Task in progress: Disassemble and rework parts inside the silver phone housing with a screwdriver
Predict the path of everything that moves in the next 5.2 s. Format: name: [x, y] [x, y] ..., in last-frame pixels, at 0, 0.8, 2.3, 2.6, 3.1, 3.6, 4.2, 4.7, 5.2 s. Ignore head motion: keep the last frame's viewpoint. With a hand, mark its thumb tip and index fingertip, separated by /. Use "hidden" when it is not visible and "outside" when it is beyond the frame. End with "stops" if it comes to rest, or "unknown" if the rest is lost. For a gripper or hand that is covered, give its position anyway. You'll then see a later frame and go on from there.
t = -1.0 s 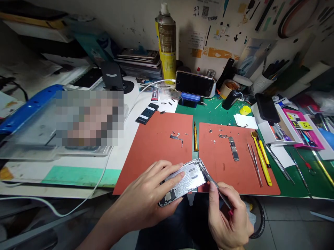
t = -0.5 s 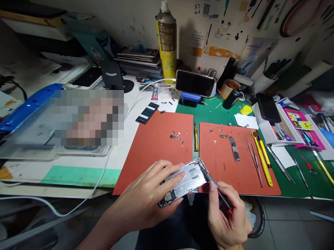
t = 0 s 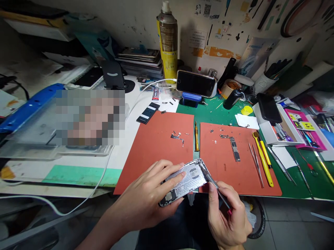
silver screwdriver with red cap: [217, 189] [215, 188] [211, 189] [211, 189] [210, 194] [202, 192] [199, 192] [211, 202] [241, 163]
left hand: [178, 193]/[187, 176] [177, 193]/[188, 176] [179, 193]/[188, 176] [179, 194]/[187, 179] [179, 192]/[188, 178] [178, 193]/[188, 177] [179, 193]/[188, 178] [179, 191]/[190, 176] [177, 189]/[185, 166]
right hand: [211, 186]/[218, 189] [209, 186]/[217, 187] [206, 187]/[211, 190] [206, 187]/[212, 189] [204, 191]/[212, 194] [198, 193]/[204, 194] [195, 194]/[199, 199] [207, 202]/[212, 205] [245, 172]/[239, 160]

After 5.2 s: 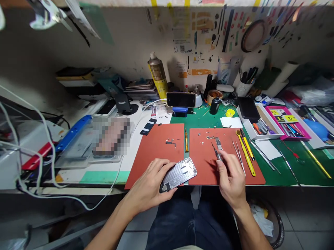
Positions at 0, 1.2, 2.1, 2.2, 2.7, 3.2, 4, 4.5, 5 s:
silver phone housing: [178, 174] [178, 176] [170, 191] [170, 191] [175, 180] [173, 182] [172, 179] [166, 173] [165, 173]
silver screwdriver with red cap: [218, 156] [226, 176] [199, 182] [199, 181] [205, 203] [195, 209] [201, 175] [192, 170] [189, 169]
left hand: [172, 184]/[177, 164] [174, 191]/[176, 164] [163, 179]/[169, 194] [164, 180]/[166, 198] [163, 178]/[167, 197] [163, 178]/[165, 199] [150, 178]/[145, 159] [139, 175]/[142, 181] [140, 176]/[147, 173]
right hand: [220, 163]/[217, 154] [213, 173]/[217, 187] [181, 182]/[187, 191] [182, 181]/[186, 190] [187, 206]/[185, 193] [187, 207]/[182, 193] [185, 177]/[190, 183] [177, 170]/[186, 178] [175, 169]/[185, 178]

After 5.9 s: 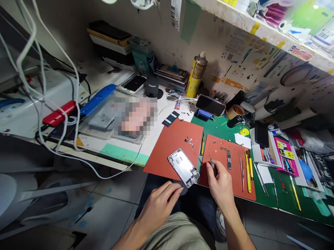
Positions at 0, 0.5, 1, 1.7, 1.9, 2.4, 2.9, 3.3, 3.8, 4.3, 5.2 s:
silver screwdriver with red cap: [213, 167] [201, 139] [208, 149] [206, 190] [204, 193] [205, 185] [206, 179] [207, 180] [198, 198] [194, 203] [208, 187]
left hand: [179, 190]/[182, 191] [175, 172]/[184, 158] [178, 174]/[187, 158] [191, 174]/[198, 171] [192, 174]/[197, 174] [192, 175]/[195, 178] [195, 178]/[197, 182] [196, 178]/[196, 183] [190, 179]/[191, 183] [188, 181]/[191, 184] [178, 179]/[183, 163]
right hand: [210, 163]/[207, 167] [200, 139]/[199, 144] [202, 148]/[201, 150] [203, 179]/[209, 166] [202, 180]/[208, 167] [199, 182]/[195, 180] [199, 180]/[197, 189] [200, 180]/[196, 188] [198, 188]/[192, 182] [200, 192]/[194, 182] [208, 187]/[202, 182]

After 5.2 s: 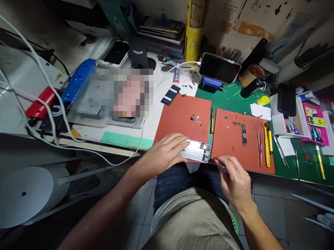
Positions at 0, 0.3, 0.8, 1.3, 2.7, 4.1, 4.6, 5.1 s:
silver screwdriver with red cap: [222, 166] [222, 154] [203, 142] [203, 141] [219, 143] [253, 153] [244, 150] [227, 120]
left hand: [188, 160]/[191, 144] [192, 157]/[192, 145] [194, 159]/[194, 147] [194, 159]/[196, 145] [194, 158]/[198, 143] [193, 157]/[196, 144] [193, 157]/[196, 144] [192, 157]/[194, 146]
right hand: [222, 166]/[215, 162] [218, 153]/[214, 153] [206, 142]/[202, 143] [205, 142]/[202, 143] [215, 143]/[213, 146] [240, 148]/[254, 143] [235, 147]/[264, 139] [221, 118]/[236, 113]

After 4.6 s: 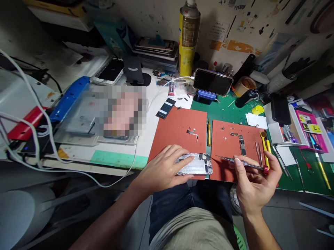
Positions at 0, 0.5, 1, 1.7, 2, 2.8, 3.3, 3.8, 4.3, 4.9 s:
silver screwdriver with red cap: [244, 164] [224, 133] [204, 128] [216, 130] [227, 159] [212, 166] stops
left hand: [192, 173]/[194, 159] [190, 173]/[192, 161] [191, 178]/[190, 163] [191, 178]/[191, 163] [190, 171]/[188, 161] [184, 163]/[184, 165] [183, 163]/[184, 166] [184, 162]/[184, 167] [184, 163]/[184, 165] [185, 165]/[184, 165]
right hand: [235, 162]/[264, 151] [218, 132]/[233, 126] [197, 129]/[202, 122] [211, 130]/[227, 125] [223, 157]/[236, 152] [208, 168]/[217, 161] stops

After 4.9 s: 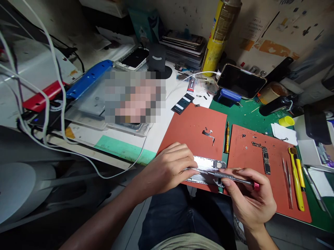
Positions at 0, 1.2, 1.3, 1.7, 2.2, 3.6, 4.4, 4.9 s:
silver phone housing: [204, 172] [215, 184] [211, 182] stops
silver screwdriver with red cap: [230, 177] [264, 215] [268, 219] [245, 204] [238, 198] [231, 198] [235, 201] [235, 201]
left hand: [198, 171]/[196, 171] [204, 199]/[201, 182] [202, 198]/[203, 182] [205, 190]/[210, 175] [206, 191]/[211, 171] [207, 193]/[211, 173] stops

